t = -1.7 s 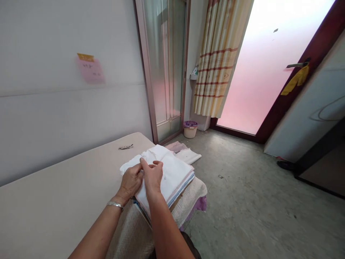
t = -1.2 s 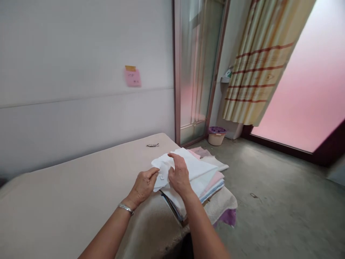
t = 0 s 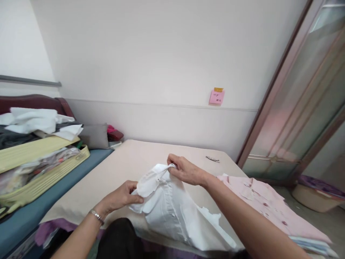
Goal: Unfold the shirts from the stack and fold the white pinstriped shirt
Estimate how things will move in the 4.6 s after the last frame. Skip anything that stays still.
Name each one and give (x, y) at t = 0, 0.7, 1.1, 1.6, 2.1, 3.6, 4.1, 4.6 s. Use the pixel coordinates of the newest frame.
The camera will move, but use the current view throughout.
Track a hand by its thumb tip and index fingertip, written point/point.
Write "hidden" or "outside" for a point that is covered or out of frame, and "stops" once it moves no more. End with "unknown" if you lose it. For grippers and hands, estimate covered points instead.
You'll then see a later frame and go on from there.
white shirt: (170, 207) (186, 114) (172, 198) (172, 219) (148, 126) (140, 157) stops
pink shirt: (267, 205) (267, 205) (267, 205) (267, 205) (267, 205) (267, 203) (251, 203) (256, 205)
left hand: (144, 200)/(145, 197) (143, 123)/(142, 110) (146, 207)/(151, 210) (170, 226)/(172, 210) (144, 109)/(143, 107) (149, 185)/(148, 184) unknown
right hand: (172, 170)/(171, 168) (236, 107)/(230, 96) (209, 212)/(204, 216) (206, 210)/(196, 209) (209, 220)/(215, 232) (242, 185)/(239, 184) (245, 179)/(243, 177) (258, 191)/(258, 187)

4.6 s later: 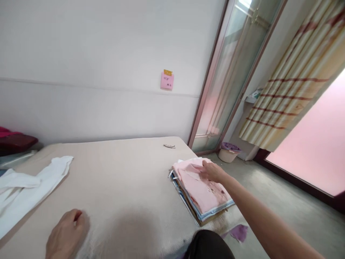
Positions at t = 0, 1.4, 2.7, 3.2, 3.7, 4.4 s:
pink shirt: (204, 185) (143, 140) hidden (20, 197) (15, 214) (15, 214)
white shirt: hidden (173, 189) (173, 189) (173, 189) (173, 189) (197, 188)
left hand: (82, 215)/(82, 217) (105, 219)/(105, 217) (112, 225)/(111, 224) (114, 227)/(112, 226) (109, 225)/(114, 230) (110, 223)/(111, 224)
right hand: (204, 171)/(204, 167) (152, 62)/(143, 68) unknown

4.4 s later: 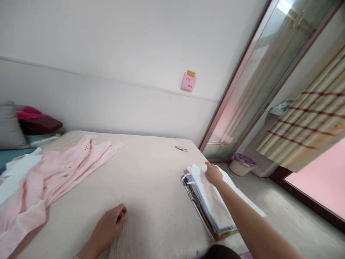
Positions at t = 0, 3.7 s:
white shirt: (216, 198) (180, 249)
left hand: (125, 215)/(125, 217) outside
right hand: (209, 171)/(205, 165) (179, 190)/(175, 188)

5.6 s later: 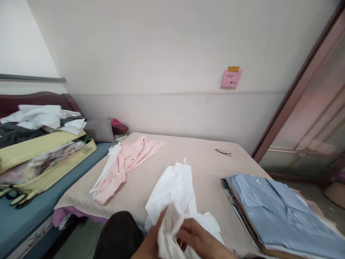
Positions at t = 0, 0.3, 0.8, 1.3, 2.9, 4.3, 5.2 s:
white shirt: (175, 201) (172, 180) (134, 147) (127, 162) stops
light blue striped shirt: (280, 214) (280, 214) (280, 214) (280, 214) hidden (183, 181) (186, 180)
left hand: (174, 246)/(172, 210) (166, 168)/(165, 160) (119, 161)/(125, 157) (144, 183)/(148, 180) (171, 199)/(173, 192) (163, 186)/(166, 187) (164, 181)/(164, 184)
right hand: (178, 228)/(178, 241) (194, 198)/(193, 203) (188, 213)/(187, 215) (186, 217)/(185, 217) unknown

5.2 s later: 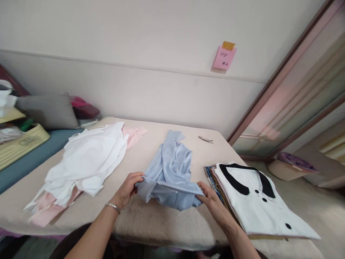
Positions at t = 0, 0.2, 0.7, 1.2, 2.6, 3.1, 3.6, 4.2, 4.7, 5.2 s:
light blue striped shirt: (171, 176) (170, 177) (170, 180) (174, 182) hidden hidden (156, 211) (110, 170) (90, 152) (86, 157)
left hand: (143, 179)/(143, 183) (139, 178)/(140, 178) (142, 185)/(145, 185) (141, 171)/(138, 179) unknown
right hand: (195, 193)/(195, 194) (191, 194)/(195, 198) (192, 199)/(199, 205) (198, 184)/(198, 195) (184, 193)/(184, 199) (182, 198)/(183, 204) (185, 190)/(187, 197) (184, 191)/(185, 198) (184, 194)/(185, 201) (185, 195)/(184, 198)

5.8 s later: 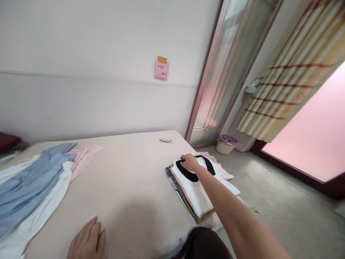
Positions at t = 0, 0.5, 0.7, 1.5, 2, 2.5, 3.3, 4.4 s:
white shirt with black collar: (201, 183) (204, 187) (192, 188) (146, 214) (144, 214) (127, 227) (111, 188) (55, 149)
left hand: (103, 233)/(103, 226) (103, 233)/(102, 225) (111, 233)/(104, 212) (105, 228)/(106, 226) (104, 225)/(106, 224) (90, 219)/(93, 213) (67, 211)/(76, 207) (87, 224)/(92, 223)
right hand: (186, 162)/(182, 160) (188, 159)/(186, 157) (152, 189)/(150, 183) (138, 193)/(135, 187) (135, 216)/(122, 214) (142, 229)/(142, 225) (123, 114)/(125, 115) (69, 94)/(65, 92)

